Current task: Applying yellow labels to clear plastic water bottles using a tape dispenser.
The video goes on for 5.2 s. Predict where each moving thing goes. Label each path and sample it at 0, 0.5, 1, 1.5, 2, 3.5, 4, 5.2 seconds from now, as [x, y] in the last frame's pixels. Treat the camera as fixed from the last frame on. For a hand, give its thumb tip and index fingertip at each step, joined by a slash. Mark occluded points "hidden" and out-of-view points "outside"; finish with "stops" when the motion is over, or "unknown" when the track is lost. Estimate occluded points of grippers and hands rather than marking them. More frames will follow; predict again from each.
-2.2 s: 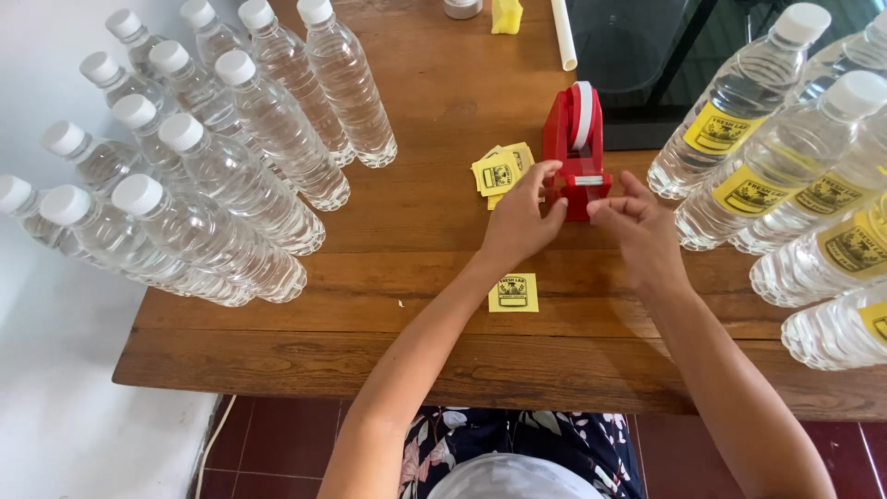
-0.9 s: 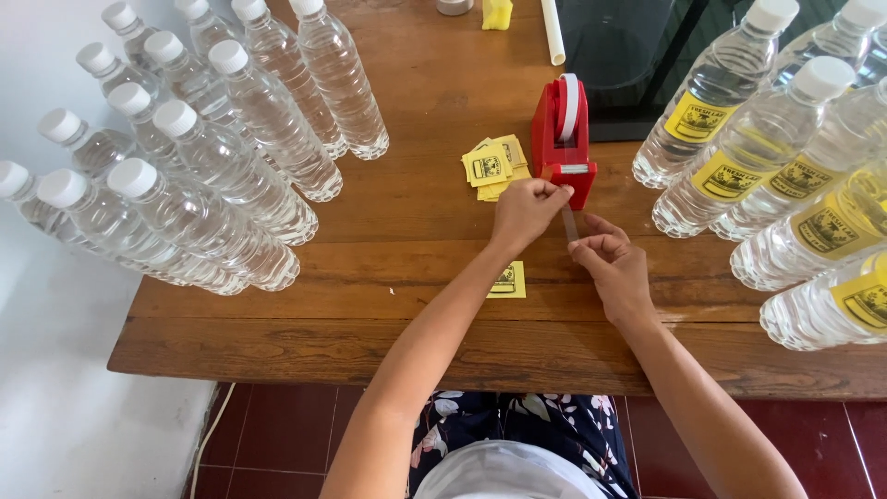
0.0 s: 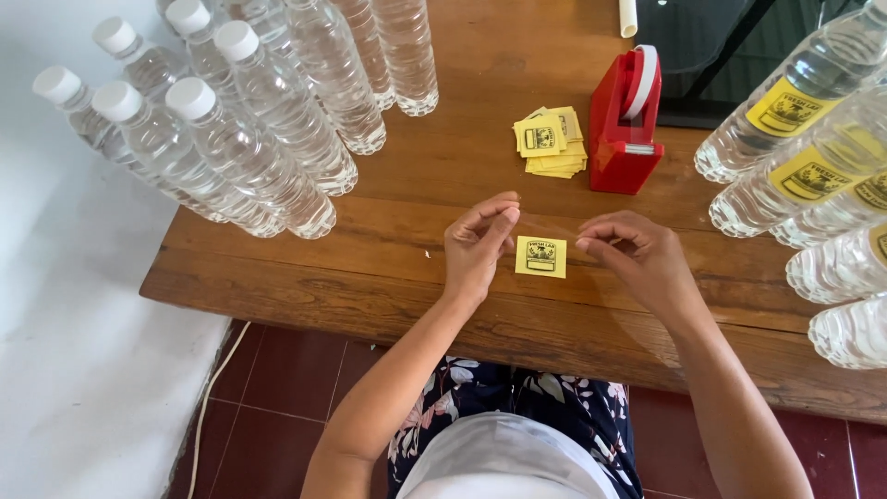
clear plastic water bottle: [266, 166] [266, 166] [266, 166] [266, 166] [266, 166] [402, 186] [585, 197] [583, 205]
yellow printed label: [541, 256] [541, 256] [541, 256] [542, 255] [518, 238] [334, 97] [587, 99] [578, 243]
strip of clear tape: [547, 229] [542, 246] [543, 256] [543, 258] [517, 246] [325, 97] [585, 100] [580, 251]
left hand: [516, 208]/[514, 198] [507, 237]/[504, 229] [516, 256]/[515, 252] [513, 257]/[513, 256] [478, 252]/[475, 243] [414, 206]/[282, 153] [600, 220]/[529, 137] [529, 249]/[531, 241]
right hand: [580, 243]/[580, 238] [578, 249]/[583, 217] [575, 264]/[587, 238] [572, 264]/[586, 236] [556, 250]/[565, 223] [372, 137]/outside [595, 149]/[723, 11] [639, 263]/[662, 200]

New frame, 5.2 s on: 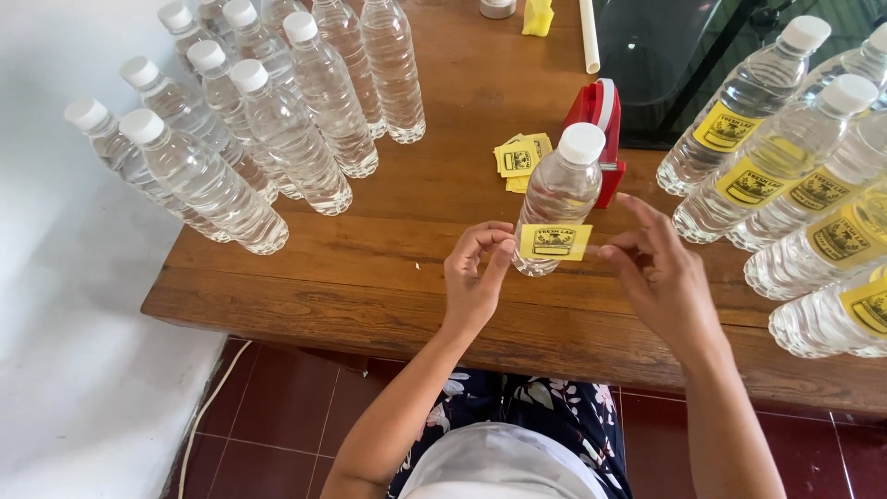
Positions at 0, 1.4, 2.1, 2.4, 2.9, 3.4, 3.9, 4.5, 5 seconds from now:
left hand: [511, 246]/[513, 240] [528, 218]/[524, 213] [520, 202]/[525, 196] [504, 205]/[494, 177] [574, 260]/[599, 249] [581, 252]/[582, 260] [583, 252]/[579, 263] stops
right hand: [608, 255]/[623, 199] [568, 232]/[587, 196] [569, 235]/[588, 197] [592, 248]/[597, 203] [606, 254]/[616, 229] [606, 255]/[626, 228] [605, 260]/[612, 244] [601, 257]/[603, 241] [599, 255]/[606, 247]

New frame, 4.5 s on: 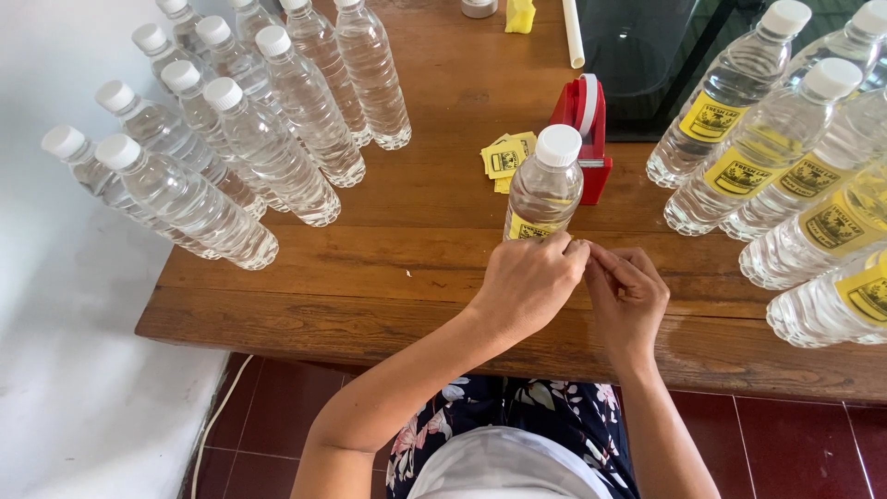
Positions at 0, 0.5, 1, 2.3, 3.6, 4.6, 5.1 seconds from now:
clear plastic water bottle: [542, 202] [542, 202] [542, 202] [533, 182] [543, 176] stops
yellow printed label: [534, 229] [533, 229] [539, 234] [529, 203] [541, 193] stops
left hand: [571, 251]/[564, 264] [572, 253]/[563, 267] [559, 275]/[567, 257] [516, 189]/[513, 152] [507, 183]/[526, 161] [514, 170]/[537, 145] [515, 185]/[526, 151]
right hand: [588, 255]/[589, 240] [587, 254]/[593, 245] [587, 241]/[587, 240] [545, 192]/[542, 159] [569, 167]/[533, 152] [565, 171]/[539, 151] [571, 175]/[563, 140]

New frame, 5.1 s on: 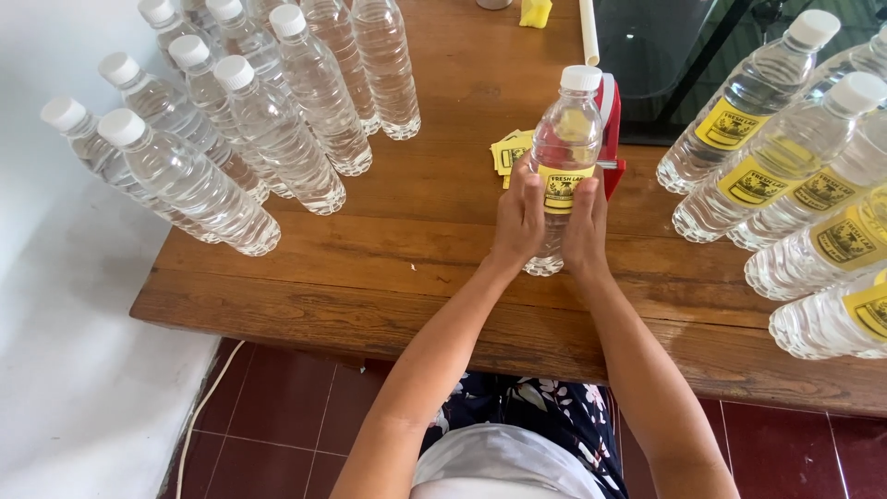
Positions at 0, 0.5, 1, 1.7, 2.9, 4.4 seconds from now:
left hand: [530, 180]/[541, 147] [551, 183]/[544, 146] [530, 175]/[543, 141] [533, 177]/[539, 140] [558, 190]/[551, 165] [524, 180]/[543, 159]
right hand: [591, 173]/[581, 137] [556, 185]/[559, 144] [589, 175]/[556, 140] [586, 179]/[568, 145] [587, 185]/[570, 144] [595, 181]/[560, 149]

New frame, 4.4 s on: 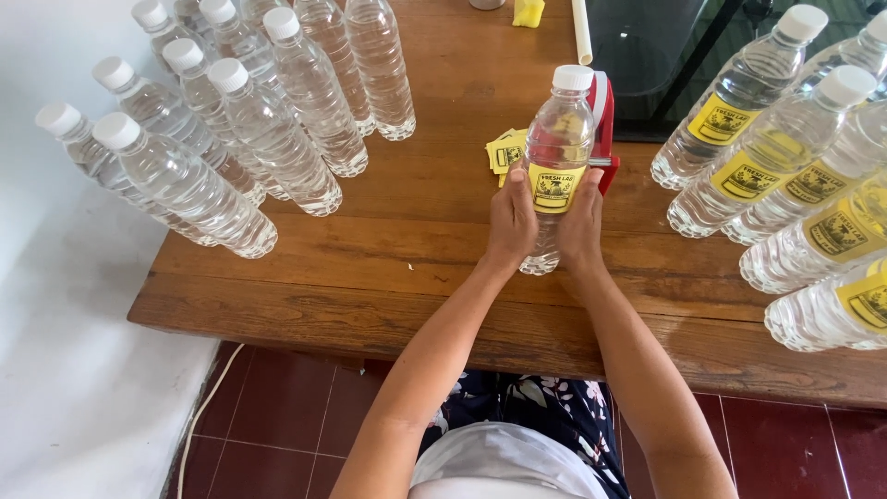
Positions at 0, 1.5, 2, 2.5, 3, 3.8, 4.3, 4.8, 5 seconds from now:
clear plastic water bottle: [556, 172] [557, 163] [557, 169] [553, 186] [549, 186] [760, 219] [778, 216] [781, 222] [781, 222]
yellow printed label: [553, 189] [556, 170] [554, 187] [548, 212] [539, 211] [743, 239] [765, 238] [772, 241] [772, 241]
left hand: [518, 177]/[537, 157] [532, 175]/[533, 139] [522, 178]/[545, 143] [522, 186]/[555, 166] [572, 212]/[538, 142] [803, 246]/[774, 167] [821, 245]/[796, 170] [531, 158]/[542, 139] [486, 152]/[494, 143]
right hand: [588, 177]/[553, 146] [571, 174]/[553, 143] [582, 174]/[561, 134] [597, 188]/[563, 149] [550, 155]/[601, 102] [802, 153]/[863, 130] [832, 159]/outside [577, 154]/[584, 154] [526, 164]/[527, 158]

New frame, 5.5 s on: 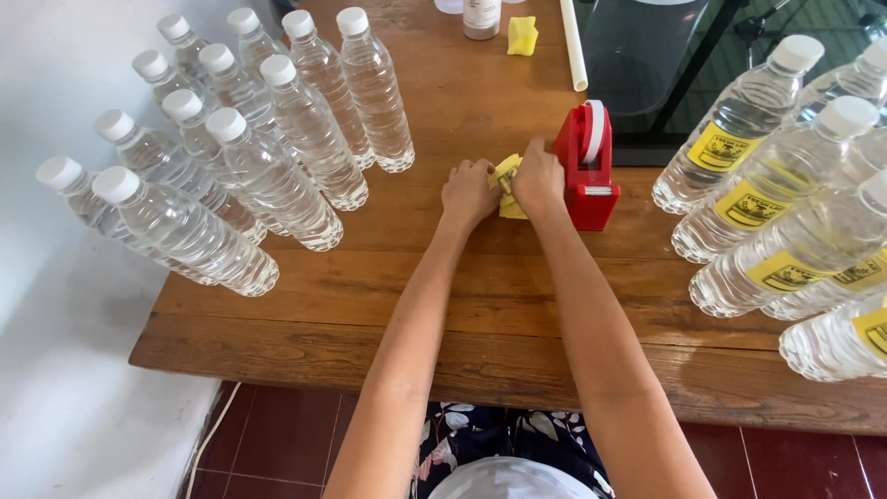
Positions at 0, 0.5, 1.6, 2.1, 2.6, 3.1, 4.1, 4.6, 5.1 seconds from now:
yellow printed label: [509, 175] [515, 187] [517, 274] [530, 277] [522, 277] stops
strip of clear tape: hidden hidden hidden hidden hidden [599, 228] [590, 238] [538, 260] [513, 264]
left hand: [499, 190]/[491, 175] [472, 190]/[478, 170] [510, 300]/[511, 285] [527, 280]/[535, 258] [575, 214]/[575, 188] [594, 213]/[593, 212] [591, 210]/[588, 203] [517, 244]/[488, 202] [478, 255]/[469, 236]
right hand: [522, 179]/[533, 155] [522, 176]/[519, 173] [531, 286]/[533, 278] [609, 187]/[618, 171] [592, 177]/[596, 177] [594, 256]/[596, 255] [588, 268]/[589, 254] [560, 272]/[555, 264] [544, 273]/[540, 247]

